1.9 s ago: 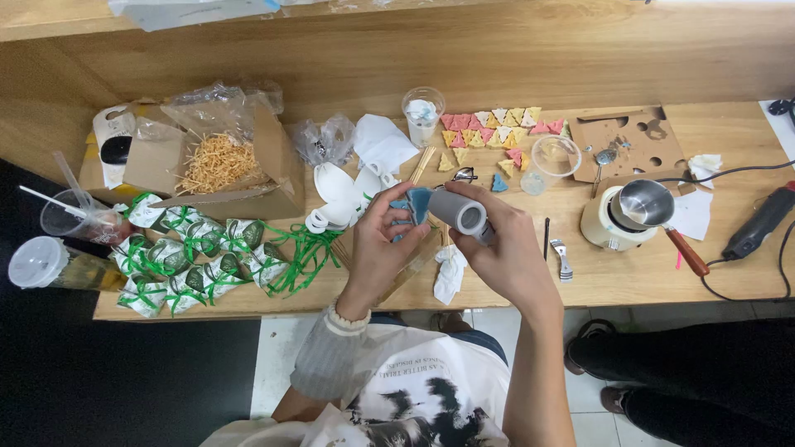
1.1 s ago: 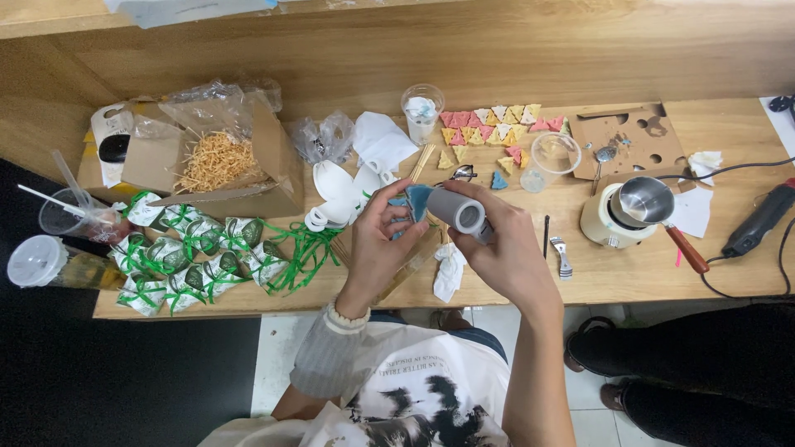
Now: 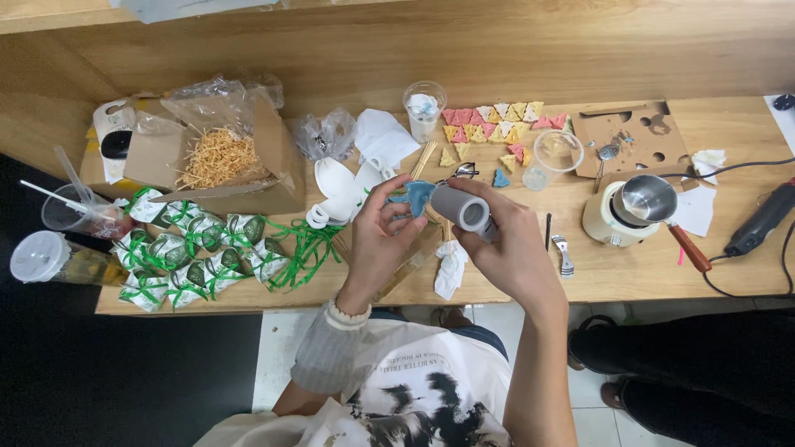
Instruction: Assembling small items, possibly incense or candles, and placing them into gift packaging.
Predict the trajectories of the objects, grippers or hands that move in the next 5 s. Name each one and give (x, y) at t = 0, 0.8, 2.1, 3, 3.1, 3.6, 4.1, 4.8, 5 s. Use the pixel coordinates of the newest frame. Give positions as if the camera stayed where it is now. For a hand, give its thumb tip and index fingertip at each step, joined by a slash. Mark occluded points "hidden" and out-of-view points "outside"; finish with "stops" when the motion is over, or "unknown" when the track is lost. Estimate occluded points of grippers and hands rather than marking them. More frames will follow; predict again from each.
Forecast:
grey handheld mini fan: (463, 210) (445, 220) (448, 204) (427, 219) (434, 213) (450, 236) (451, 243) (458, 227) (454, 232)
blue triangular wax piece: (419, 196) (393, 214) (403, 199) (390, 200) (393, 201) (402, 205) (411, 215) stops
left hand: (425, 222)/(408, 176) (366, 187)/(403, 207) (385, 198)/(393, 161) (348, 186)/(388, 160) (351, 186)/(391, 161) (359, 190)/(399, 168) (375, 191)/(413, 172) stops
right hand: (457, 230)/(452, 182) (441, 247)/(430, 193) (440, 225)/(436, 176) (425, 236)/(419, 187) (428, 229)/(425, 180) (426, 252)/(440, 202) (427, 260)/(432, 218) (436, 242)/(447, 198) (433, 244)/(441, 201)

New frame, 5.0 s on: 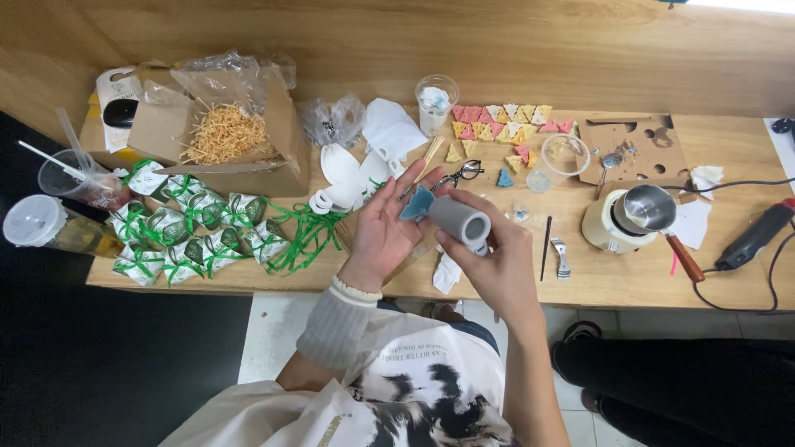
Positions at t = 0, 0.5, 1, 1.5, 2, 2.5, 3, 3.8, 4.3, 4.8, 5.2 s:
grey handheld mini fan: (462, 223) (452, 232) (442, 225) (466, 215) (428, 227) (445, 217) (433, 201) (426, 230) (441, 238) (451, 233) (453, 224)
left hand: (388, 178)/(423, 162) (390, 178)/(423, 161) (394, 181)/(426, 164) (389, 183)/(422, 164) (392, 183)/(423, 165) (383, 180)/(414, 163) (385, 184)/(414, 167) (383, 183)/(416, 168) (385, 182)/(419, 169) (394, 187)/(427, 177) (393, 189)/(425, 181)
right hand: (440, 234)/(452, 192) (433, 245)/(442, 203) (428, 240)/(435, 194) (446, 223)/(462, 181) (418, 245)/(422, 196) (425, 228)/(440, 186) (421, 222)/(425, 167) (434, 256)/(408, 209) (452, 256)/(416, 213) (464, 253)/(431, 209) (461, 245)/(439, 197)

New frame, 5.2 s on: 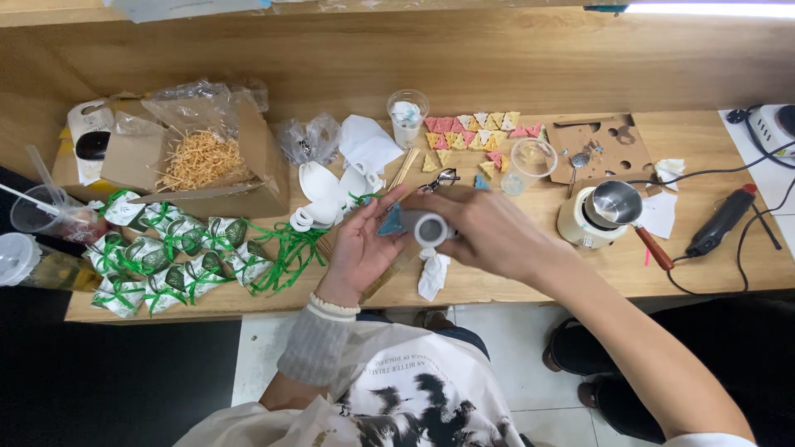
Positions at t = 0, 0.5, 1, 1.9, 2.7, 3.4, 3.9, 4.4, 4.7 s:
grey handheld mini fan: (429, 227) (417, 249) (417, 256) (422, 239) (414, 243) (417, 237) (414, 229) (398, 255) (392, 266)
right hand: (438, 248)/(413, 203) (431, 271)/(400, 229) (433, 274)/(397, 238) (434, 259)/(409, 218) (428, 268)/(408, 222) (433, 258)/(407, 212) (425, 250)/(401, 201) (409, 273)/(386, 227) (400, 286)/(382, 244)

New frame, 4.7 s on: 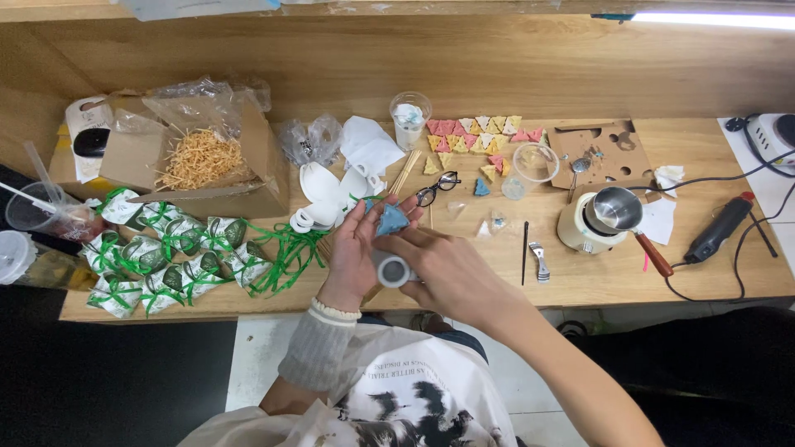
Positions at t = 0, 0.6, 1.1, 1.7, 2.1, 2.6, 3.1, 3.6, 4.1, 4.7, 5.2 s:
grey handheld mini fan: (391, 267) (392, 248) (424, 227) (412, 221) (403, 230) (403, 243) (395, 234) (416, 247) (396, 228) (401, 241) (404, 242)
blue triangular wax piece: (391, 220) (386, 211) (370, 209) (373, 213) (371, 213) (372, 213) (367, 215) (379, 216) stops
left hand: (361, 202)/(396, 197) (357, 197)/(391, 192) (340, 189)/(372, 181) (348, 194)/(379, 185) (350, 195)/(380, 186) (348, 195)/(378, 187) (355, 197)/(387, 190) stops
right hand: (399, 286)/(382, 244) (399, 269)/(383, 221) (413, 244)/(418, 195) (403, 248)/(396, 197) (401, 253)/(395, 203) (403, 266)/(390, 219) (394, 261)/(384, 209) (416, 271)/(402, 223) (400, 253)/(383, 201) (402, 266)/(388, 220) (404, 266)/(390, 220)

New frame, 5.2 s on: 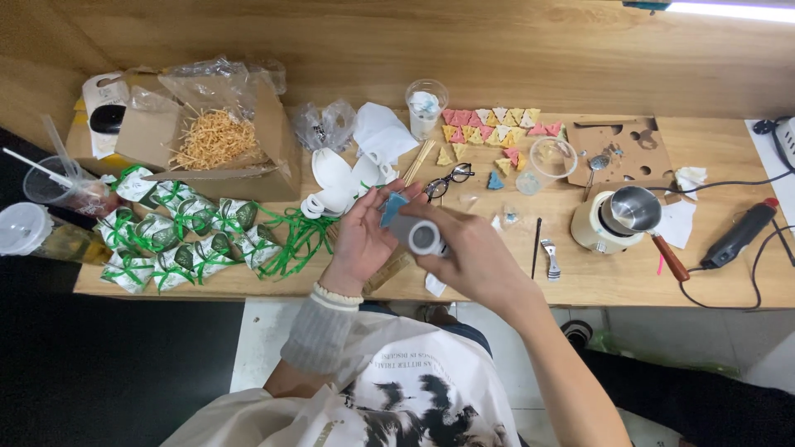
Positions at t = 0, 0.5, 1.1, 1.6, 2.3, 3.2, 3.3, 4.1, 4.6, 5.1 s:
grey handheld mini fan: (419, 233) (421, 216) (449, 227) (432, 214) (451, 215) (420, 230) (436, 222) (434, 214) (439, 227) (450, 235)
blue triangular wax piece: (393, 207) (391, 208) (403, 211) (400, 217) (404, 211) (399, 208) (401, 213) (405, 222) (405, 215) (408, 214)
left hand: (371, 189)/(401, 183) (372, 188)/(400, 183) (379, 189)/(408, 185) (386, 188)/(413, 185) stops
right hand: (417, 258)/(405, 210) (418, 240)/(412, 190) (443, 248)/(436, 202) (432, 238)/(425, 190) (443, 236)/(440, 193) (421, 250)/(413, 202) (430, 242)/(427, 196) (431, 235)/(421, 191) (438, 250)/(429, 202) (442, 254)/(433, 208)

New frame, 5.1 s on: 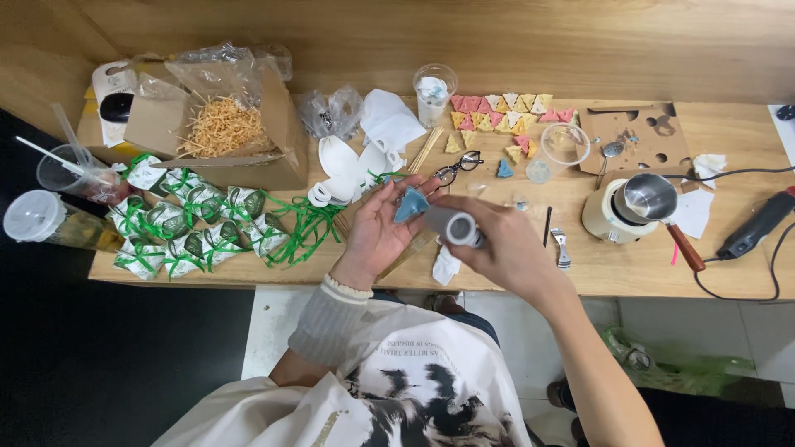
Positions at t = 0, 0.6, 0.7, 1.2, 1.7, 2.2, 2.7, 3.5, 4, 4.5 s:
grey handheld mini fan: (453, 226) (423, 204) (428, 196) (430, 200) (429, 213) (418, 218) (441, 222) (493, 223) (523, 163) outside
blue triangular wax piece: (411, 205) (395, 211) (400, 204) (397, 200) (397, 203) (398, 201) (405, 204) (402, 206) (392, 204) (380, 205)
left hand: (387, 181)/(418, 179) (379, 182)/(408, 175) (378, 182)/(403, 176) (377, 179)/(405, 173) (377, 182)/(408, 176) (381, 184)/(409, 176) (384, 183)/(414, 177) (379, 183)/(410, 178) (370, 185)/(400, 178) (354, 188)/(384, 177)
right hand: (445, 246)/(436, 199) (420, 227)/(413, 180) (424, 217)/(417, 169) (423, 218)/(416, 176) (425, 235)/(414, 188) (423, 234)/(412, 186) (442, 245)/(426, 198) (503, 215)/(483, 192) (504, 172)/(531, 132) outside

